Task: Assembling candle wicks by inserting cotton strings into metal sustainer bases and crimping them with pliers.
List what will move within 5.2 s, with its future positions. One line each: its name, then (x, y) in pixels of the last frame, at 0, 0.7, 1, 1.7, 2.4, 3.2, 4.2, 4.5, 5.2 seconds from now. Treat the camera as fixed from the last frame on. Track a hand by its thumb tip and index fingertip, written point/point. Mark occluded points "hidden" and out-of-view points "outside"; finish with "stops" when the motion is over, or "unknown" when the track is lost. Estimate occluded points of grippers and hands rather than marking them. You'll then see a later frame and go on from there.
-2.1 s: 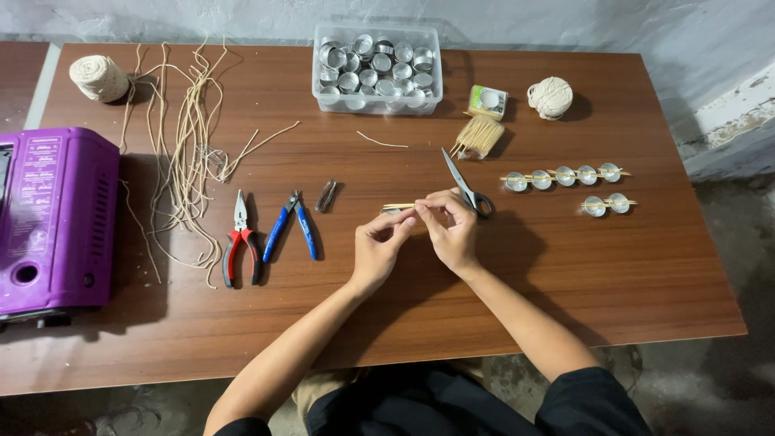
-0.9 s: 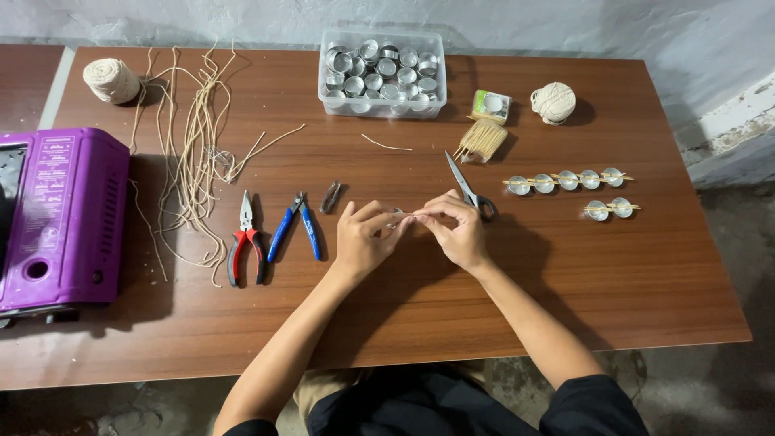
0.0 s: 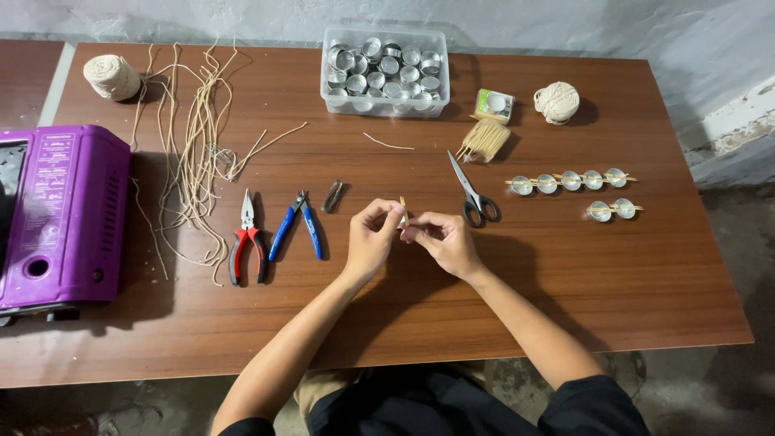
red-handled needle-nose pliers: (248, 233) (248, 233) (248, 233) (248, 233) (253, 239) (415, 192) (466, 178) (480, 174) (435, 211)
pair of wooden toothpicks: (403, 211) (409, 216) (405, 214) (418, 204) (418, 203) (421, 200) (447, 237) (403, 184) (397, 187)
left hand: (404, 207)/(409, 211) (410, 210)/(412, 209) (405, 208)/(407, 207) (276, 229)/(232, 217) (263, 248)/(242, 252) (422, 211)/(425, 197) (450, 245)/(449, 240) (405, 193)/(413, 189) (393, 195)/(398, 184)
right hand: (403, 230)/(400, 228) (414, 226)/(410, 231) (412, 227)/(409, 222) (421, 216)/(417, 214) (421, 215)/(417, 215) (421, 216)/(423, 212) (468, 183)/(448, 182) (466, 181)/(473, 177) (431, 217)/(453, 231)

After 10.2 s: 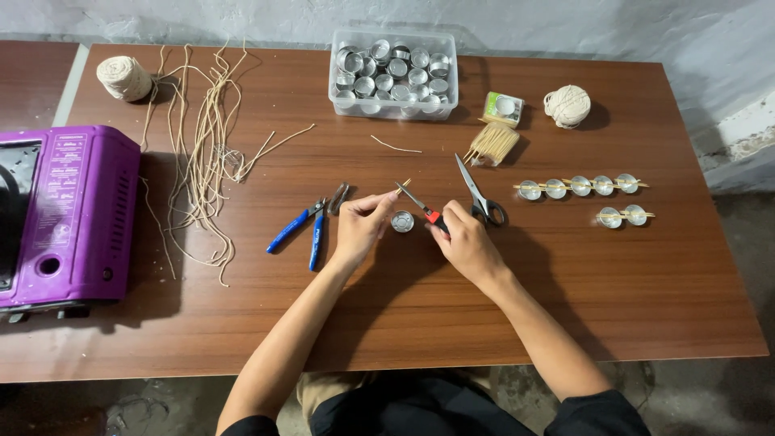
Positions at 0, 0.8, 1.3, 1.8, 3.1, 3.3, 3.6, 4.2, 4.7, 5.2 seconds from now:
right hand: (432, 226)/(448, 237) (416, 232)/(436, 244) (418, 229)/(438, 243) (426, 227)/(438, 241) stops

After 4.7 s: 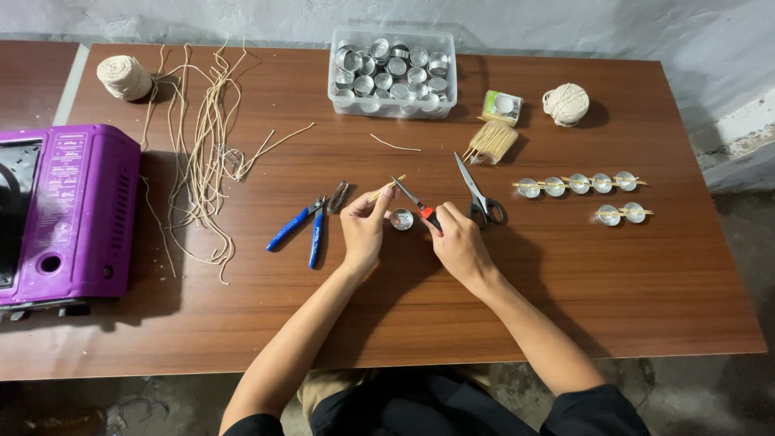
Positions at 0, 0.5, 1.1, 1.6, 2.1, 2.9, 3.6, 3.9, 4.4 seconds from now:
red-handled needle-nose pliers: (426, 212) (425, 213) (425, 213) (426, 211) (428, 210) (452, 190) (447, 200) (439, 203) (366, 239)
pair of wooden toothpicks: (387, 187) (389, 187) (389, 186) (387, 184) (386, 185) (360, 182) (360, 219) stops
left hand: (391, 188)/(394, 185) (391, 189)/(394, 185) (390, 188)/(394, 187) (388, 187)/(393, 187) (388, 186)/(392, 187) (375, 190)/(366, 189) (366, 225)/(351, 225) (362, 228)/(354, 222) (384, 273)/(363, 234)
right hand: (423, 219)/(440, 230) (425, 220)/(439, 228) (426, 220)/(439, 230) (425, 218)/(439, 227) (430, 221)/(443, 226) (440, 198)/(453, 205) (437, 206)/(454, 229) (451, 205)/(443, 224) (373, 263)/(386, 253)

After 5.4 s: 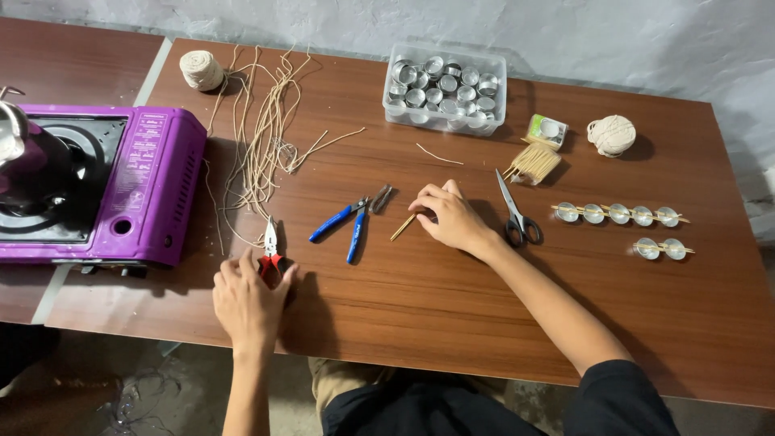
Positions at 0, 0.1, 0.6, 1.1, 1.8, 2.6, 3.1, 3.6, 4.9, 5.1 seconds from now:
pair of wooden toothpicks: (403, 226) (403, 226) (402, 217) (408, 216) (417, 213) stops
black-handled scissors: (515, 214) (515, 214) (515, 214) (515, 214) (516, 214) (495, 188) (485, 190) (485, 196) (485, 200) (501, 207)
short cotton string: (438, 157) (438, 157) (438, 157) (438, 157) (440, 156) (453, 146) (467, 171) (467, 173) (463, 176) (445, 160)
left hand: (294, 271)/(247, 250) (306, 254)/(280, 241) (396, 227)/(395, 217) (419, 220)/(414, 208) (439, 175)/(439, 164) (459, 148)/(458, 148) (473, 173)/(473, 176) (473, 176)/(473, 174) (471, 180)/(475, 179) (454, 162)/(449, 157)
right hand: (420, 220)/(415, 211) (419, 221)/(414, 214) (415, 225)/(418, 218) (429, 224)/(427, 219) (520, 236)/(527, 217) (492, 221)/(487, 199) (467, 210)/(471, 209) (467, 216)/(473, 219) (468, 224)/(474, 232) (488, 232)/(493, 232)

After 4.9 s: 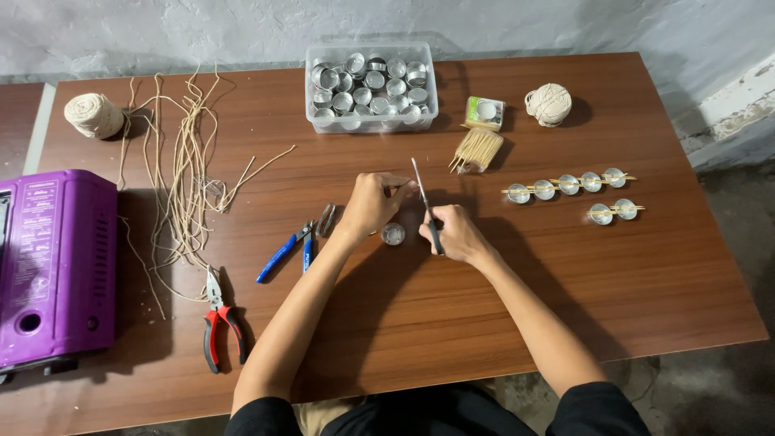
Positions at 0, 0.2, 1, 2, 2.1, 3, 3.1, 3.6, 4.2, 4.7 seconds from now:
pair of wooden toothpicks: (360, 236) (360, 236) (362, 236) (376, 219) (377, 221) (377, 218) (383, 218) (387, 222) stops
black-handled scissors: (427, 207) (444, 213) (463, 212) (468, 218) stops
short cotton string: (401, 185) (382, 170) (369, 149) stops
tiny cotton wick piece: hidden (421, 203) (421, 203) hidden hidden (408, 218) (408, 220) (405, 220) stops
left hand: (411, 186)/(415, 184) (393, 168)/(386, 163) (360, 232)/(360, 228) (367, 200)/(370, 201) (369, 202)/(372, 204) (365, 202)/(368, 205) (369, 204)/(370, 206) (374, 205)/(374, 212) stops
right hand: (419, 230)/(427, 237) (439, 236)/(445, 235) (473, 241)/(479, 222) (415, 210)/(420, 203) (418, 207)/(418, 205) (410, 224)/(413, 222) (406, 228)/(409, 222) (407, 226)/(407, 216) (407, 228)/(408, 224) (404, 229)/(403, 227)

